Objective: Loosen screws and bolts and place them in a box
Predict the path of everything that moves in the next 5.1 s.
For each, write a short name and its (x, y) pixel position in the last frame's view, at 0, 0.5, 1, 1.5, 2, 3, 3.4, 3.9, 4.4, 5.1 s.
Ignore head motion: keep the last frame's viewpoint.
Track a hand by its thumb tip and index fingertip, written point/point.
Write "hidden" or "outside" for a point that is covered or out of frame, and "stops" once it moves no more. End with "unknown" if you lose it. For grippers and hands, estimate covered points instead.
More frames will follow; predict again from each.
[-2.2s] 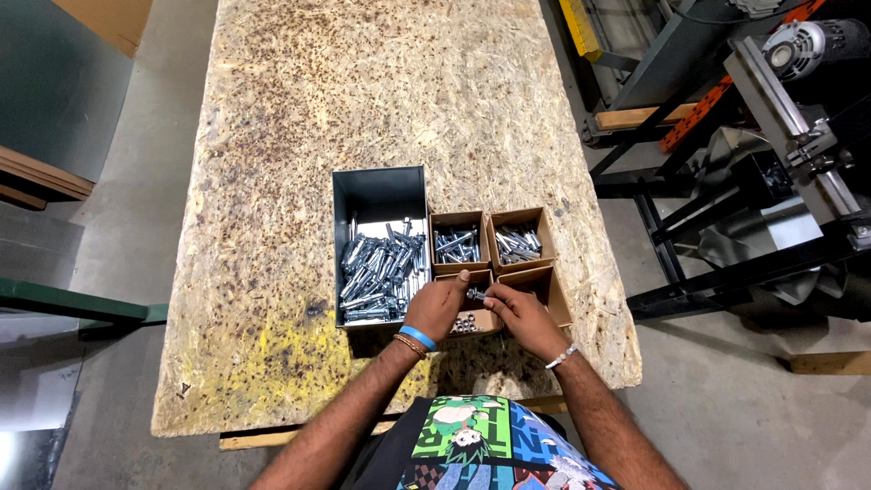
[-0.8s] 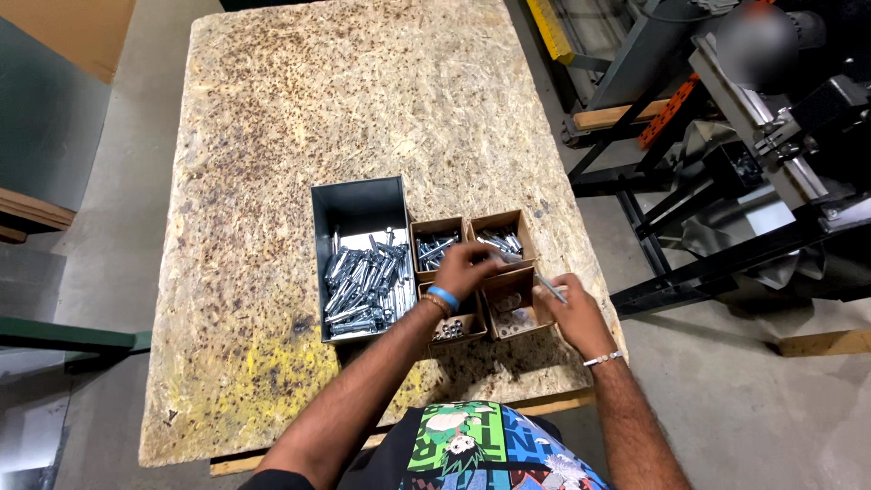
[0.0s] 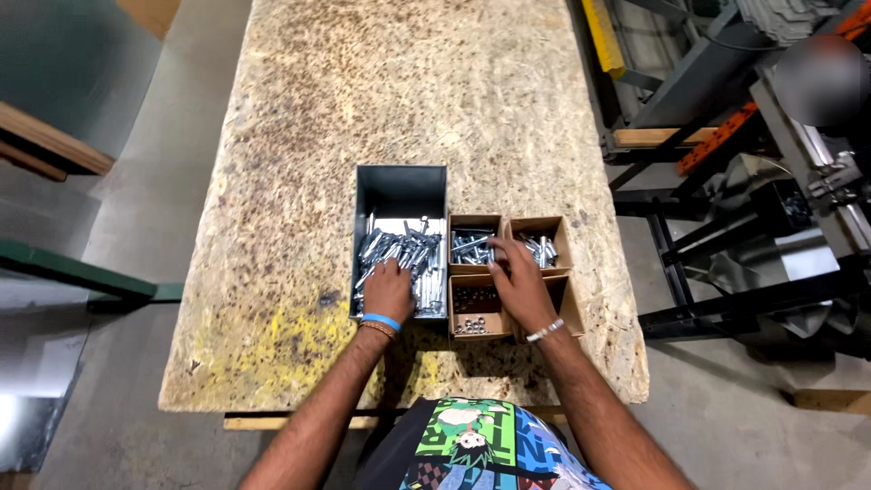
steel bolt: hidden hidden (476, 295) (499, 303) (500, 295) (562, 310) (594, 297) (485, 243) hidden hidden
left hand: (408, 291)/(405, 279) (419, 271)/(413, 271) (481, 298)/(469, 300) (490, 305)/(485, 304) (486, 285)/(476, 301) (558, 309)/(561, 286) (530, 257)/(529, 245) (408, 282)/(400, 271) (424, 247)/(428, 238) (492, 312)/(490, 304)
right hand: (491, 266)/(486, 241) (497, 292)/(489, 278) (481, 302)/(468, 303) (503, 303)/(493, 312) (507, 298)/(501, 302) (568, 316)/(555, 304) (592, 305)/(590, 300) (492, 250)/(496, 237) (501, 279)/(496, 264) (498, 308)/(482, 320)

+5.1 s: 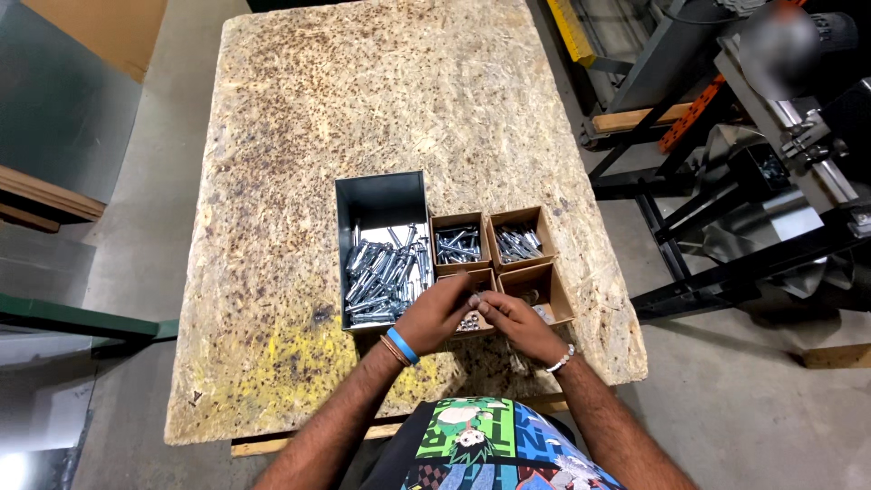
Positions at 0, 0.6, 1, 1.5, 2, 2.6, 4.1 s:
steel bolt: (475, 299) (490, 297) (489, 291) (517, 286) (553, 295) (531, 244) hidden
left hand: (476, 303)/(474, 296) (485, 296)/(488, 291) (477, 287)/(464, 318) (469, 283)/(460, 296) (442, 280)/(434, 300) (405, 273)/(401, 295) (420, 257)/(415, 265)
right hand: (481, 299)/(467, 312) (494, 297)/(489, 305) (495, 292)/(487, 298) (523, 292)/(516, 297) (548, 297)/(561, 306) (523, 251)/(527, 238) (492, 268)/(483, 262)

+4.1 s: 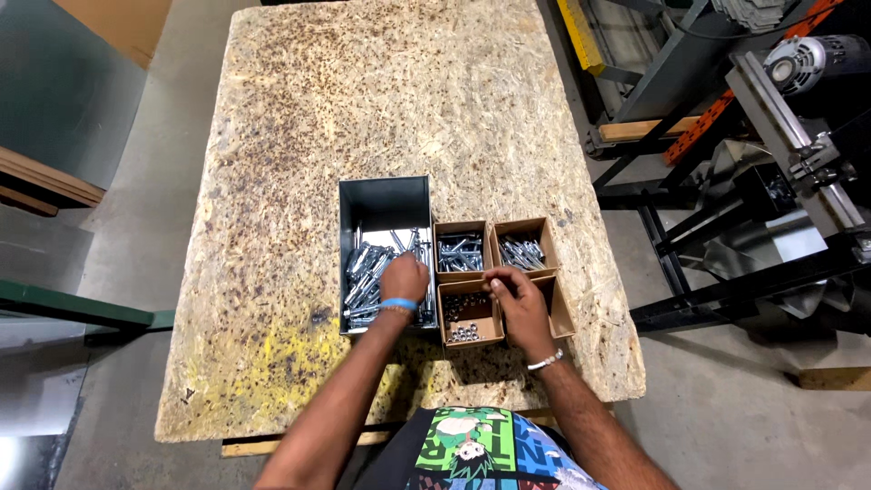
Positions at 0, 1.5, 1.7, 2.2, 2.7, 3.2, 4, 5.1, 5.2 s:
steel bolt: hidden (491, 316) (490, 309) (504, 306) (481, 313) (517, 303) (534, 251) hidden hidden
left hand: (422, 266)/(416, 273) (485, 313)/(481, 316) (480, 307)/(465, 332) (477, 309)/(469, 302) (480, 315)/(477, 307) (467, 301)/(452, 319) (400, 279)/(397, 304) (411, 254)/(412, 248) (412, 254)/(407, 252)
right hand: (496, 282)/(487, 276) (495, 316)/(487, 325) (496, 307)/(487, 320) (510, 309)/(501, 313) (487, 314)/(477, 315) (522, 308)/(517, 305) (524, 265)/(550, 240) (503, 279)/(498, 267) (502, 280)/(499, 267)

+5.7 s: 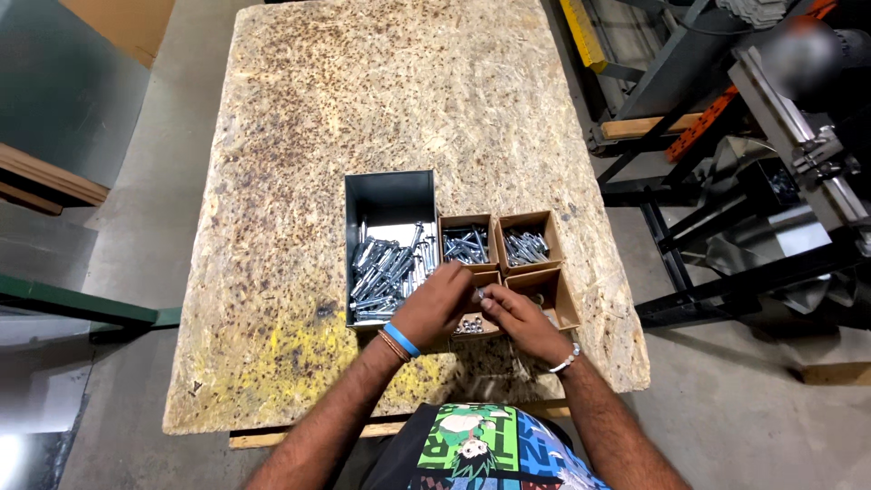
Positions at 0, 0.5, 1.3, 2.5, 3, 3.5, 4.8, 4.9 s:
steel bolt: (480, 294) (499, 300) (488, 284) (558, 299) (544, 245) hidden hidden hidden
left hand: (476, 299)/(473, 293) (492, 297)/(484, 303) (470, 268)/(465, 305) (450, 274)/(447, 299) (405, 261)/(407, 286) (398, 275)/(398, 269) (480, 289)/(478, 280) (476, 287)/(475, 279)
right hand: (481, 295)/(474, 306) (502, 300)/(492, 308) (492, 288)/(486, 289) (550, 303)/(563, 305) (528, 260)/(564, 226) (488, 245)/(488, 220) (481, 270)/(472, 279) (483, 283)/(472, 296)

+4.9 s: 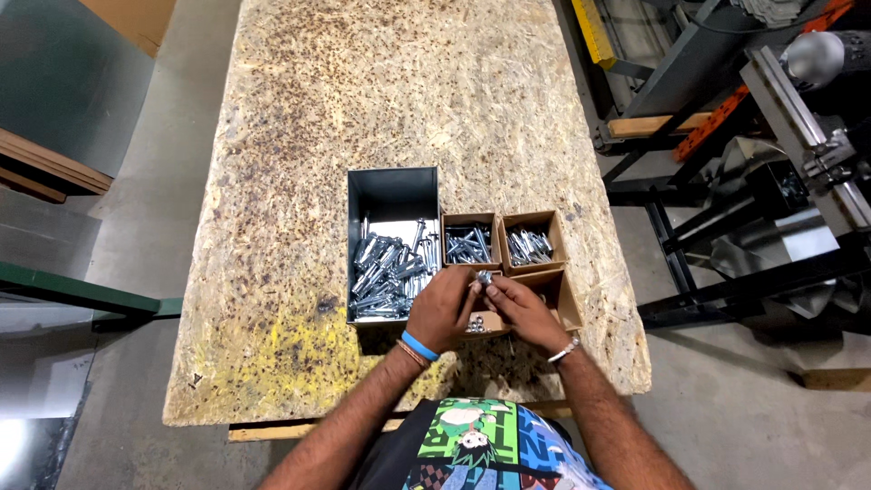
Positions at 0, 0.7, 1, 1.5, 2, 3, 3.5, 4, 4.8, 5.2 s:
steel bolt: (485, 278) (494, 292) (495, 291) (503, 290) (560, 299) hidden hidden hidden hidden hidden
left hand: (479, 286)/(478, 278) (486, 281)/(470, 318) (491, 287)/(474, 306) (478, 276)/(467, 306) (442, 267)/(441, 286) (408, 272)/(403, 267) (417, 250)/(413, 258) (482, 299)/(485, 288) (487, 283)/(464, 322) (482, 278)/(464, 298)
right hand: (486, 282)/(474, 295) (499, 296)/(486, 290) (499, 291)/(489, 289) (508, 295)/(498, 291) (556, 311)/(567, 310) (489, 239)/(488, 212) (481, 267)/(464, 266) (494, 292)/(481, 307) (501, 291)/(492, 289) (502, 290)/(495, 286)

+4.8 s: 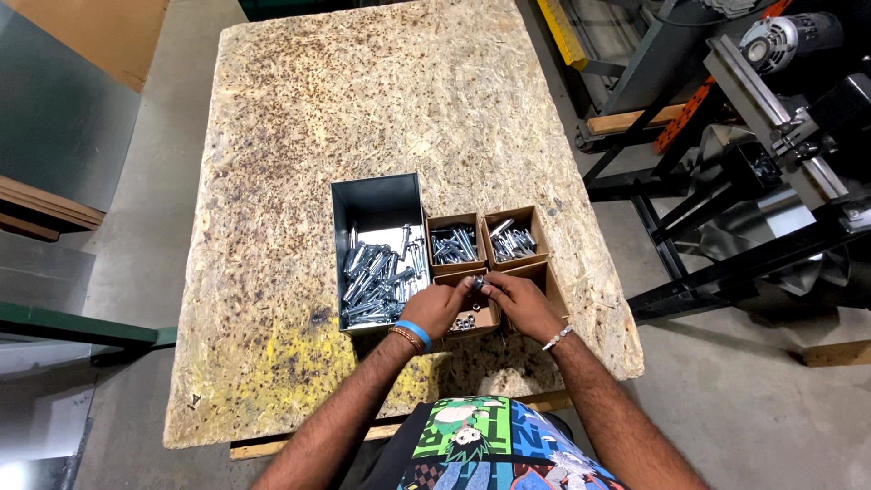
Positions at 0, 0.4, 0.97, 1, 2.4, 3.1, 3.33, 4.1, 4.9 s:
steel bolt: (480, 282) (483, 283) (545, 297) (545, 294) hidden hidden hidden hidden hidden
steel bolt: hidden hidden hidden hidden hidden (468, 273) (469, 277) (470, 291) (491, 283)
left hand: (468, 278)/(450, 319) (464, 274)/(449, 297) (435, 276)/(434, 301) (433, 276)/(434, 302) (396, 271)/(395, 274) (458, 271)/(454, 255) (472, 298)/(471, 293) (466, 291)/(457, 294) (466, 290)/(454, 283)
right hand: (484, 286)/(476, 286) (485, 285)/(479, 282) (539, 299)/(545, 297) (540, 300)/(550, 300) (473, 266)/(467, 255) (475, 277)/(464, 287) (479, 296)/(464, 299) (474, 291)/(467, 296) (494, 288)/(490, 284)

